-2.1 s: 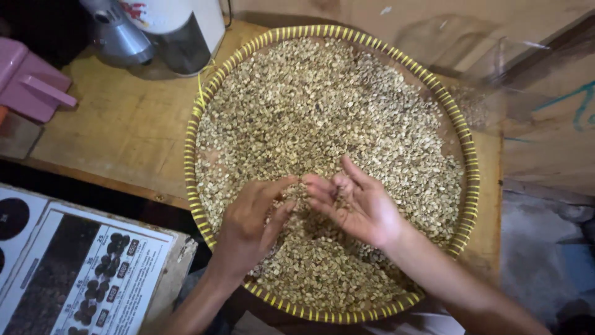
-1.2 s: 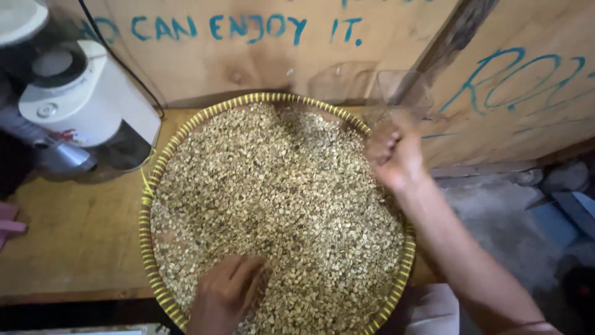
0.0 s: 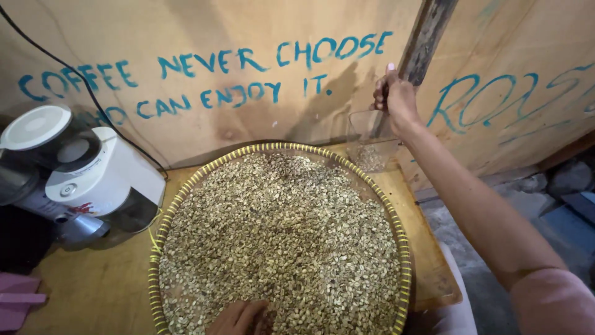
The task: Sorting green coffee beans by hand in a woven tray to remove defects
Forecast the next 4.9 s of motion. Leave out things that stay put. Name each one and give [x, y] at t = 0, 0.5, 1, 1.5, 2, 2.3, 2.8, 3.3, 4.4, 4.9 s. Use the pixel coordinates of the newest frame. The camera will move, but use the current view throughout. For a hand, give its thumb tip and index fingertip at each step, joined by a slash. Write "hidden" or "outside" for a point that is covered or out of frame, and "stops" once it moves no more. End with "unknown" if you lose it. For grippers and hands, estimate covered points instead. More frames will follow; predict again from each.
pile of green coffee beans: [277, 251] [277, 251] [277, 251] [282, 263] [284, 263] [282, 264] [281, 261] [282, 259] [285, 265] [282, 265]
left hand: [267, 315]/[266, 300] [266, 309]/[266, 302] [257, 311]/[253, 294] [231, 299]/[215, 281] [223, 301]/[218, 279] [237, 307]/[241, 283] [194, 259]/[202, 244] [224, 235]/[232, 229] [226, 295]/[200, 283] [248, 249]/[219, 233]
right hand: [392, 65]/[379, 90] [384, 83]/[375, 76] [333, 161]/[327, 157] [274, 287]/[261, 231] [283, 323]/[278, 315] [318, 283]/[297, 291] [320, 268]/[314, 229] [298, 257]/[305, 218] [235, 268]/[214, 224] [264, 334]/[251, 276]

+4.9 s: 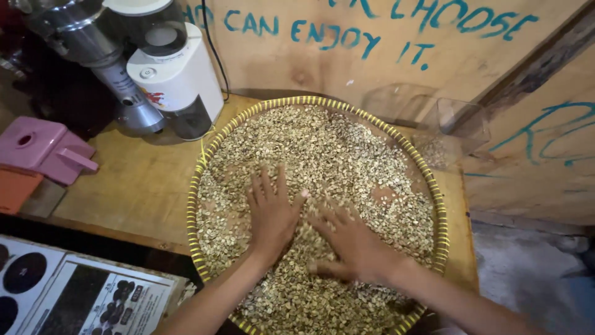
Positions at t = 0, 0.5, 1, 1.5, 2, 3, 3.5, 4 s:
left hand: [305, 189]/[279, 165] [314, 170]/[291, 141] [293, 143]/[294, 156] [313, 214]/[315, 214] [280, 315]/[276, 216] [284, 234]/[289, 167] [314, 229]/[326, 223] [311, 304]/[308, 229]
right hand: [302, 270]/[300, 215] [338, 215]/[350, 169] [317, 194]/[312, 136] [340, 224]/[322, 214] [345, 305]/[335, 231] [345, 223]/[319, 167] [338, 203]/[323, 179] [328, 286]/[321, 217]

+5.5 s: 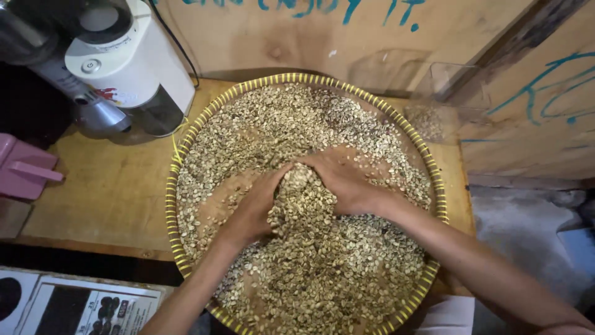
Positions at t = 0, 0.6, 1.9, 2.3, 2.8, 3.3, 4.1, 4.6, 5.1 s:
pile of green coffee beans: [304, 205] [306, 211] [302, 216] [306, 218] [305, 218] [305, 217] [297, 220] [298, 215] [300, 211]
left hand: [276, 232]/[291, 163] [269, 238]/[288, 225] [275, 142]/[278, 131] [295, 171]/[309, 180] [314, 253]/[293, 198] [285, 224]/[291, 215] [284, 230]/[280, 202] [287, 228]/[282, 200] [300, 250]/[297, 235]
right hand: [336, 214]/[300, 163] [354, 226]/[342, 223] [304, 154]/[307, 120] [313, 172]/[308, 182] [295, 259]/[289, 210] [335, 220]/[320, 216] [297, 275]/[295, 219] [334, 252]/[323, 245] [313, 248]/[306, 239]

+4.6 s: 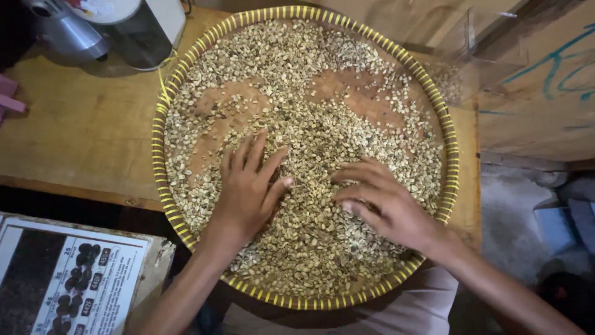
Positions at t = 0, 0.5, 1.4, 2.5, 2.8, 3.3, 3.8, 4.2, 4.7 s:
handful of defective coffee beans: hidden hidden hidden [360, 194] [352, 180] [368, 194] [363, 206] [370, 188] [362, 191]
left hand: [291, 179]/[286, 148] [303, 205]/[300, 188] [305, 205]/[302, 199] [294, 193]/[295, 184] [286, 181]/[290, 174] [292, 195]/[296, 188] [292, 191]/[298, 187] [284, 182]/[290, 174] [283, 176]/[285, 170]
right hand: [341, 207]/[330, 200] [319, 202]/[312, 193] [323, 231]/[320, 222] [352, 183]/[340, 187] [343, 172]/[325, 166] [343, 213]/[337, 204] [340, 226]/[331, 216] [346, 201]/[343, 187] [333, 202]/[331, 187]

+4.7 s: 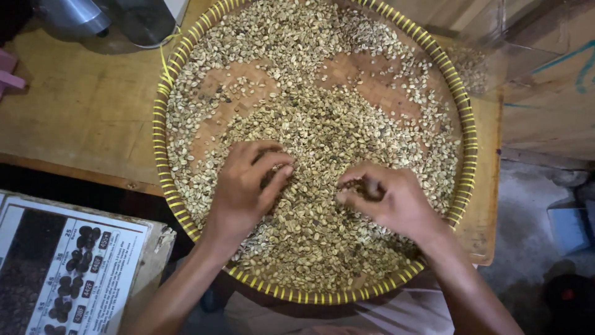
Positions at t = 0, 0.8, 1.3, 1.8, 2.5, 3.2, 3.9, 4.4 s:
handful of defective coffee beans: [372, 189] hidden hidden hidden hidden hidden hidden [378, 200]
left hand: [288, 169]/[290, 162] [311, 203]/[307, 164] [294, 174]/[290, 155] [294, 173]/[290, 155] [304, 196]/[295, 154] [313, 220]/[313, 167] [305, 205]/[313, 172] [315, 215]/[313, 194]
right hand: [340, 198]/[338, 183] [329, 202]/[323, 194] [305, 243]/[303, 240] [295, 249]/[300, 241] [358, 175]/[359, 202] [327, 231]/[319, 223] [331, 223]/[330, 227] [365, 174]/[367, 195]

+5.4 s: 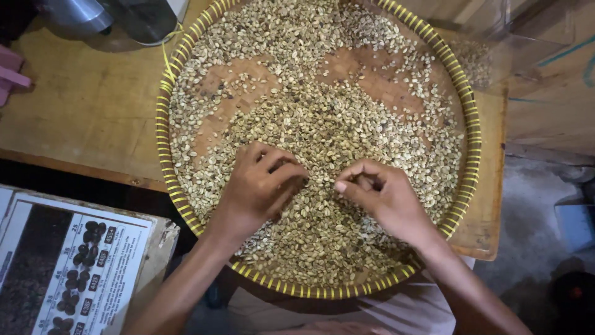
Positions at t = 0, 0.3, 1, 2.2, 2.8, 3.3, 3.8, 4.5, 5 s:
handful of defective coffee beans: [370, 183] [376, 174] [361, 197] hidden hidden hidden hidden hidden hidden
left hand: [300, 185]/[303, 177] [316, 211]/[312, 193] [298, 184]/[304, 177] [285, 163]/[291, 160] [294, 168]/[291, 159] [292, 176]/[295, 169] [285, 168]/[293, 163] [291, 164]/[290, 154] [281, 159]/[285, 155]
right hand: [341, 190]/[338, 186] [346, 182]/[344, 177] [340, 207]/[325, 191] [323, 222]/[307, 197] [309, 199]/[300, 191] [326, 189]/[313, 180] [335, 167]/[326, 157] [334, 187]/[316, 178] [339, 181]/[321, 170]

